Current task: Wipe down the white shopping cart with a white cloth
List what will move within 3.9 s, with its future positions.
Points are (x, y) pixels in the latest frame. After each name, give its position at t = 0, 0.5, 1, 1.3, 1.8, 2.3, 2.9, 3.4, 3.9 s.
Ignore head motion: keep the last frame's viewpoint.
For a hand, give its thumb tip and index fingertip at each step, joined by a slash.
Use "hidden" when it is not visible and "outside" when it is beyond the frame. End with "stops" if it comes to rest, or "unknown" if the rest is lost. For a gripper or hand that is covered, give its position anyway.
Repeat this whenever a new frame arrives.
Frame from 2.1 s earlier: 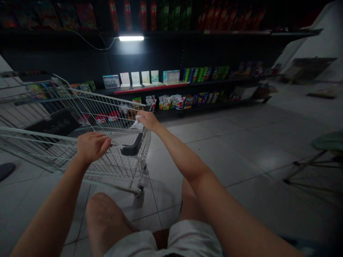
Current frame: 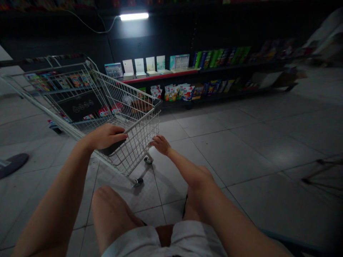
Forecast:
white wire shopping cart: (102, 114) (103, 115) (97, 120) (95, 118) (93, 113) (96, 112) (89, 126) (100, 129) (110, 115)
white cloth: (152, 143) (149, 150) (139, 145) (129, 139) (141, 127) (153, 104) (145, 121) (142, 119) (164, 133)
left hand: (128, 136)/(117, 142) (132, 135)/(121, 141) (127, 122)/(125, 136) (116, 109)/(128, 119) (129, 131)/(127, 139) (137, 137)/(127, 140) (95, 164)/(78, 172) (91, 154)/(76, 159) (155, 120)/(149, 127)
right hand: (148, 144)/(149, 138) (148, 147)/(149, 145) unknown

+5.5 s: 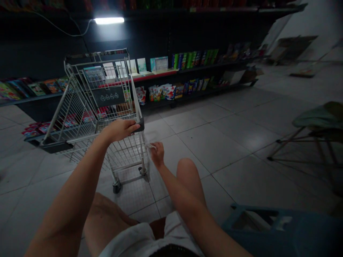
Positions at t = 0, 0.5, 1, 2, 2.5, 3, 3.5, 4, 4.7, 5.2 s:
white wire shopping cart: (102, 116) (103, 116) (101, 116) (96, 117) (93, 118) (93, 118) (96, 123) (98, 123) (107, 116) (116, 113)
white cloth: (151, 146) hidden hidden (128, 125) (133, 120) (130, 107) (127, 102) (128, 93) (117, 101) (104, 143)
left hand: (139, 126)/(131, 133) (140, 126)/(132, 132) (136, 114)/(135, 125) (129, 132)/(117, 137) (128, 135)/(118, 137) (125, 138)/(113, 142) (120, 156)/(106, 162) (96, 158)/(96, 164) (79, 146)/(83, 158) (77, 142)/(80, 156)

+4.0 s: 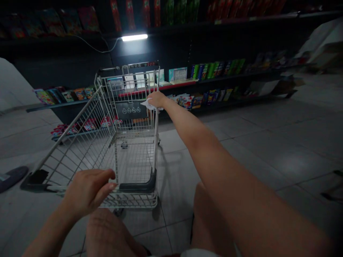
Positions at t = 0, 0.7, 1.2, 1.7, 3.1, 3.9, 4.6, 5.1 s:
white wire shopping cart: (118, 139) (128, 132) (137, 129) (140, 129) (142, 127) (144, 126) (145, 122) (146, 121)
white cloth: (148, 104) (138, 114) (120, 157) (107, 181) (138, 184) (136, 168) (149, 169) (140, 159)
left hand: (113, 183)/(111, 185) (97, 164)/(98, 175) (95, 159)/(96, 173) (102, 153)/(101, 167) (103, 146)/(101, 157) (107, 146)/(103, 152) (122, 137)/(125, 140) (124, 136)/(125, 140)
right hand: (149, 101)/(149, 102) (141, 120)/(135, 112) (121, 163)/(117, 163) (113, 182)/(110, 180) (137, 186)/(136, 188) (136, 167)/(132, 166) (151, 167)/(146, 166) (142, 162)/(138, 158)

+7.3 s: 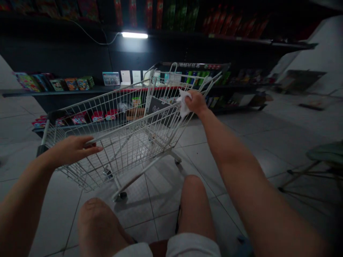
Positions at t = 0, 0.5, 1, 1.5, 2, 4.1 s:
white wire shopping cart: hidden (132, 127) (131, 131) (125, 131) (124, 130) (131, 128)
white cloth: (184, 103) (157, 107) (131, 162) (107, 156) (126, 163) hidden
right hand: (184, 96)/(183, 99) (152, 110)/(157, 109) (131, 171)/(130, 176) (102, 164)/(99, 166) (124, 168)/(121, 165) unknown

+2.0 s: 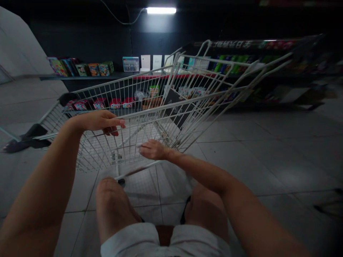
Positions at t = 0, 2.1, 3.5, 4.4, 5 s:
white wire shopping cart: (144, 116) (152, 114) (113, 123) (111, 124) (114, 122)
white cloth: (141, 149) hidden (171, 82) (133, 159) (141, 162)
left hand: (125, 123)/(124, 129) (189, 96)/(179, 107) (158, 104)/(150, 108) (169, 111)/(153, 107) (173, 112)/(155, 106)

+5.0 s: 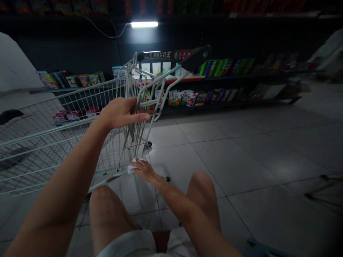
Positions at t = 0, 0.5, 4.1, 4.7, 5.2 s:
white wire shopping cart: (96, 130) (98, 128) (138, 109) (137, 113) (136, 115)
white cloth: (133, 166) (176, 84) (261, 56) hidden (87, 129)
left hand: (150, 116)/(137, 112) (153, 117)/(138, 112) (12, 100)/(33, 85) unknown
right hand: (133, 168)/(131, 170) (183, 86)/(176, 79) (262, 38)/(258, 45) (54, 74)/(34, 76) unknown

